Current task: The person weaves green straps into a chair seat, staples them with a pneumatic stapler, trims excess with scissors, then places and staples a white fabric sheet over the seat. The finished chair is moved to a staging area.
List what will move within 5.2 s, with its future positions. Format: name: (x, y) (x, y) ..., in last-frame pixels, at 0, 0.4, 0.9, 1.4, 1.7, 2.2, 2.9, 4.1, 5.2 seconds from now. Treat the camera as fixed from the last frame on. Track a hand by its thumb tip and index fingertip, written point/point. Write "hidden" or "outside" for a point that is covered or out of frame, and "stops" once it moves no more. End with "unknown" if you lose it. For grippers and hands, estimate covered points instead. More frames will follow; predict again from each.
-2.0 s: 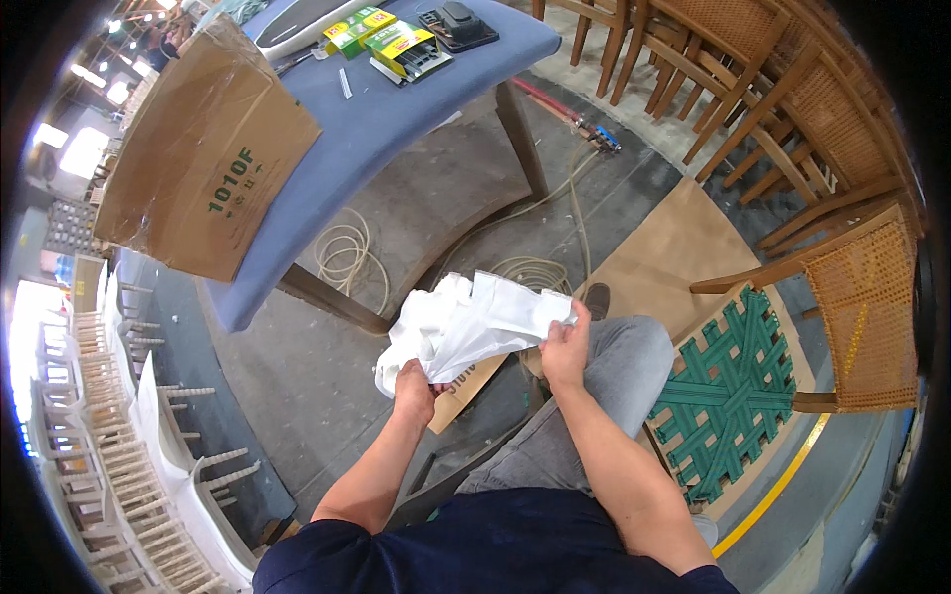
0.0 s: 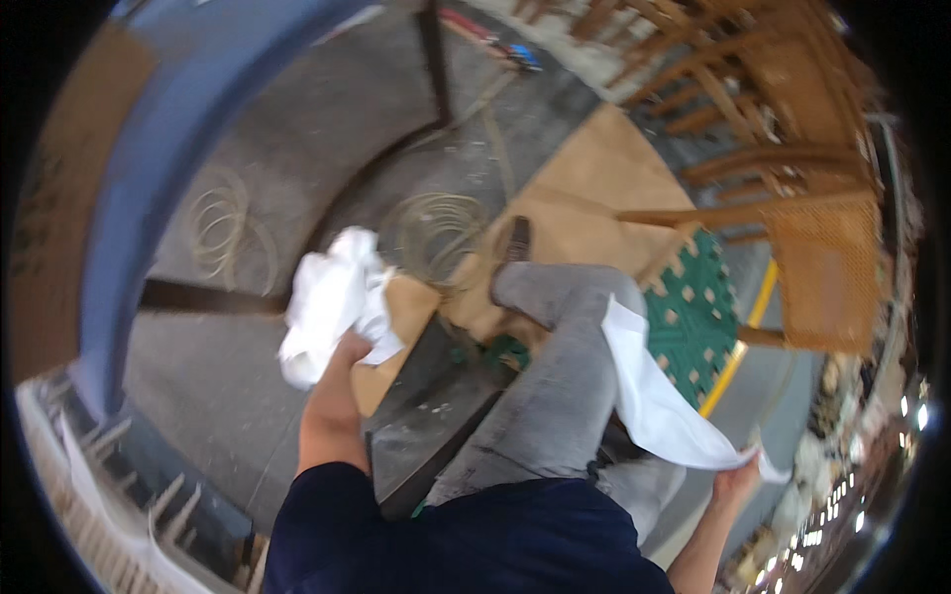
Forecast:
white fabric sheet: (661, 408) (656, 421) (683, 453) (708, 493) (716, 496) (726, 493) (712, 470) (717, 490) (776, 387)
bundle of white fabric: (330, 304) (333, 291) (561, 475) stops
left hand: (364, 328)/(347, 303) (354, 328)/(339, 309) (661, 401)/(688, 370) (729, 480)/(725, 475) (714, 475)/(715, 468) (746, 467)/(744, 462) (702, 448)/(718, 429) (725, 469)/(737, 458) (822, 260)/(823, 261)
right hand: (750, 439)/(742, 436) (739, 441)/(740, 429) (703, 481)/(717, 453) (710, 512)/(724, 492) (729, 522)/(739, 502) (738, 517)/(746, 513) (730, 488)/(735, 484) (729, 485)/(741, 468) (795, 437)/(793, 435)

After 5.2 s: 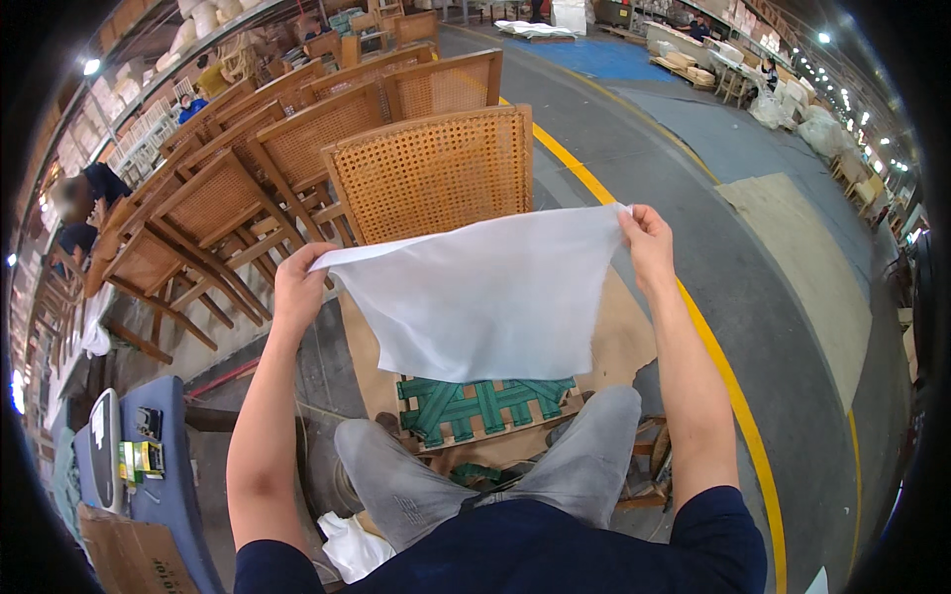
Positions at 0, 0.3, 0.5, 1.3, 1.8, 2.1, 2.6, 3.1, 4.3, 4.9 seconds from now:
white fabric sheet: (475, 297) (464, 302) (477, 331) (465, 355) (474, 352) (466, 336) (467, 328) (468, 333) stops
cane-back chair with green woven seat: (446, 215) (446, 215) (446, 215) (446, 215) (462, 274) (451, 258) (441, 260) stops
left hand: (326, 263)/(335, 251) (313, 332)/(323, 317) (335, 386)/(343, 375) (400, 416)/(398, 397) (392, 381)/(402, 394) (388, 373)/(389, 380) (381, 365)/(378, 369) (380, 370)/(380, 374) (555, 382)/(559, 358) (558, 382)/(561, 358)
right hand: (618, 211)/(617, 213) (631, 270)/(630, 269) (607, 335)/(607, 333) (554, 386)/(563, 389) (566, 386)/(571, 396) (558, 364)/(566, 364) (557, 355)/(564, 358) (563, 364)/(568, 370) (564, 371)/(569, 372) (687, 461)/(697, 462)

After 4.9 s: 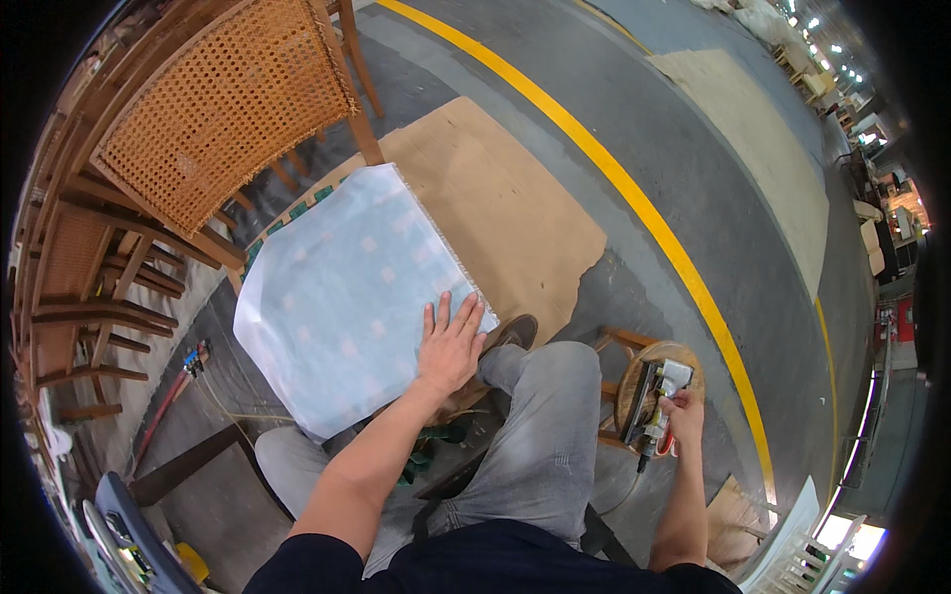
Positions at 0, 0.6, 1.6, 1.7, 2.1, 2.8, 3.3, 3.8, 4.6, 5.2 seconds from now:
grey pneumatic stapler: (658, 398) (659, 359) (509, 317) (514, 316) (511, 290) (472, 263) (478, 258) (445, 222) (423, 193) (446, 210)
left hand: (482, 334)/(480, 301) (480, 331)/(480, 304) (488, 333)/(486, 301) (487, 333)/(486, 302) (464, 298)/(461, 270) (453, 278)/(449, 246) (432, 261)/(430, 231) unknown
right hand: (663, 397)/(674, 395) (654, 364)/(668, 341) (537, 322)/(496, 308) (538, 325)/(497, 309) (541, 301)/(495, 281) (508, 262)/(460, 261) (509, 264)/(465, 256) (473, 233)/(437, 225) (460, 209)/(418, 199) (484, 224)/(441, 203)

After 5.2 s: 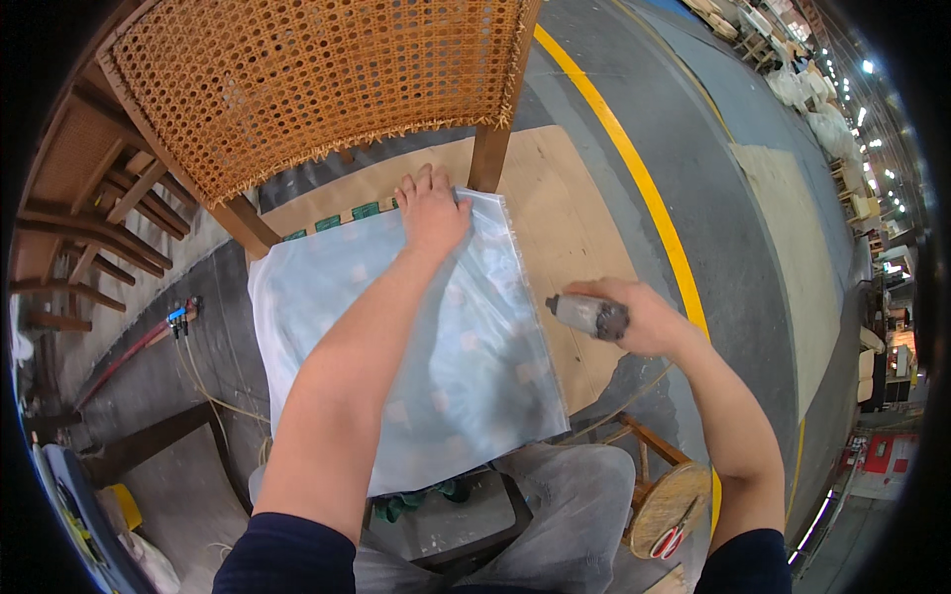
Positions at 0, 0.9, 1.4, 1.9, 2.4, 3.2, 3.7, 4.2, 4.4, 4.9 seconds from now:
white fabric sheet: (413, 334) (414, 335) (412, 336) (408, 333) (409, 339) (410, 340) (416, 351) (406, 348) (420, 340) (450, 309)
grey pneumatic stapler: (594, 316) (568, 230) (545, 221) (562, 211) (544, 197) (547, 200) (673, 364) outside outside (697, 574)
left hand: (462, 195)/(449, 175) (488, 232)/(494, 207) (484, 232)/(487, 207) (485, 229)/(492, 202) (485, 229)/(491, 200) (490, 228)/(496, 200) (297, 355)/(273, 332) (306, 396)/(328, 394) (326, 397)/(350, 392) (400, 422)/(419, 428)
right hand: (606, 327)/(571, 287) (575, 263)/(542, 221) (555, 249)/(525, 218) (557, 240)/(552, 215) (525, 216)/(534, 201) (529, 216)/(540, 202) (647, 383)/(655, 321) outside/(713, 563) outside/(727, 569) (678, 584)/(720, 536)

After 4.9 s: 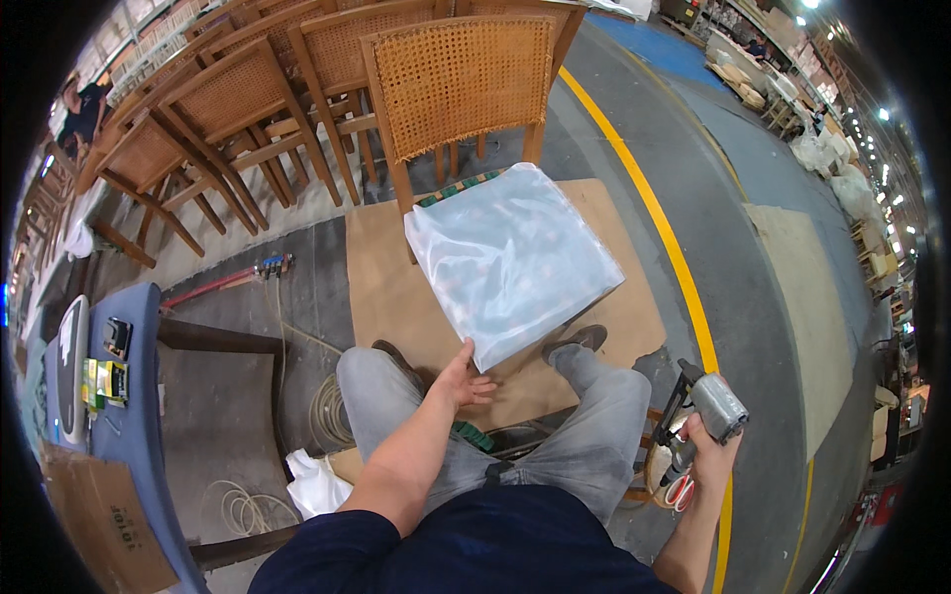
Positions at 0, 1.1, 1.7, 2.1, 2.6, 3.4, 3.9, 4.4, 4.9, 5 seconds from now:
grey pneumatic stapler: (701, 413) (646, 305) (634, 292) (617, 298) (604, 313) (594, 331) (571, 338) (553, 350) (705, 431) (693, 449)
left hand: (465, 336)/(471, 359) (460, 358)/(458, 358) (457, 353)/(453, 350) (455, 354)/(453, 353) (458, 352)/(454, 354) (460, 349)/(457, 349) (464, 352)/(464, 355) (464, 357)/(463, 357) (431, 355)/(432, 355) (418, 351)/(415, 348)
right hand: (687, 414)/(710, 381) (622, 298)/(627, 281) (612, 290)/(618, 293) (598, 298)/(603, 297) (584, 301)/(590, 310) (576, 321)/(580, 326) (548, 330)/(558, 340) (531, 344)/(541, 351) (713, 401)/(711, 408) (702, 424)/(697, 432)

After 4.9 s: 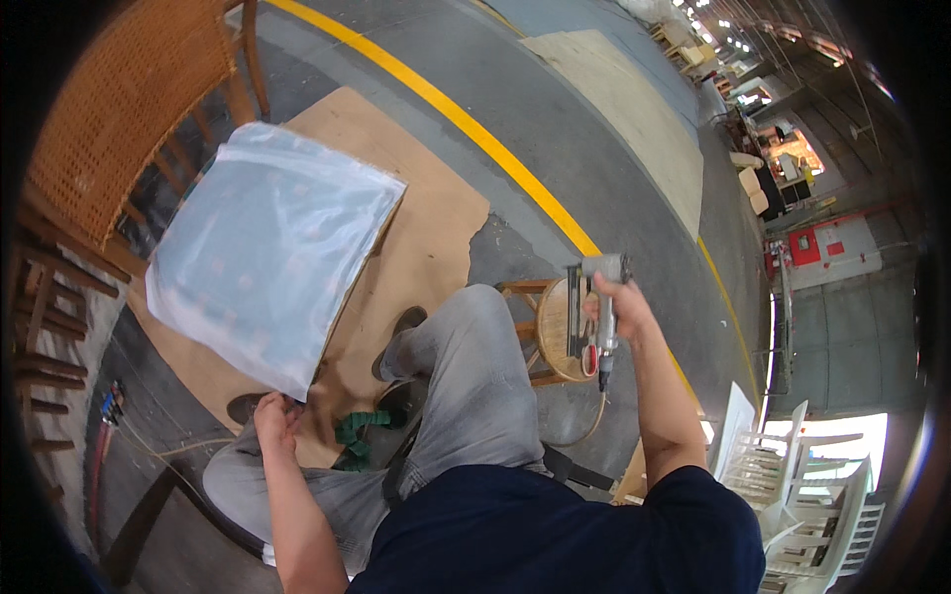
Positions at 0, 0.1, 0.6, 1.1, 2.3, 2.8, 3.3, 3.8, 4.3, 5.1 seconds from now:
white fabric sheet: (276, 252) (276, 252) (281, 250) (276, 281) (262, 270) (259, 269) (253, 248) (251, 250) (257, 259) (257, 257)
cane-back chair with green woven seat: (181, 193) (181, 193) (196, 197) (171, 249) (151, 297) stops
grey pneumatic stapler: (597, 309) (593, 325) (585, 339) (575, 337) stops
left hand: (277, 392)/(279, 389) (264, 396)/(261, 393) (216, 318)/(210, 324) (235, 336)/(240, 336) (204, 401)/(210, 407) (202, 371)/(210, 382) (156, 328)/(167, 319) (162, 371)/(165, 349) (187, 390)/(198, 373) (359, 310)/(358, 323)
right hand: (590, 273)/(591, 277) (588, 296)/(587, 302) (580, 320)/(581, 321) (357, 290)/(367, 294) (376, 293)/(383, 296) (367, 291)/(372, 296) (364, 252)/(356, 269) (365, 290)/(370, 285) (374, 304)/(386, 294) (374, 306)/(386, 296)

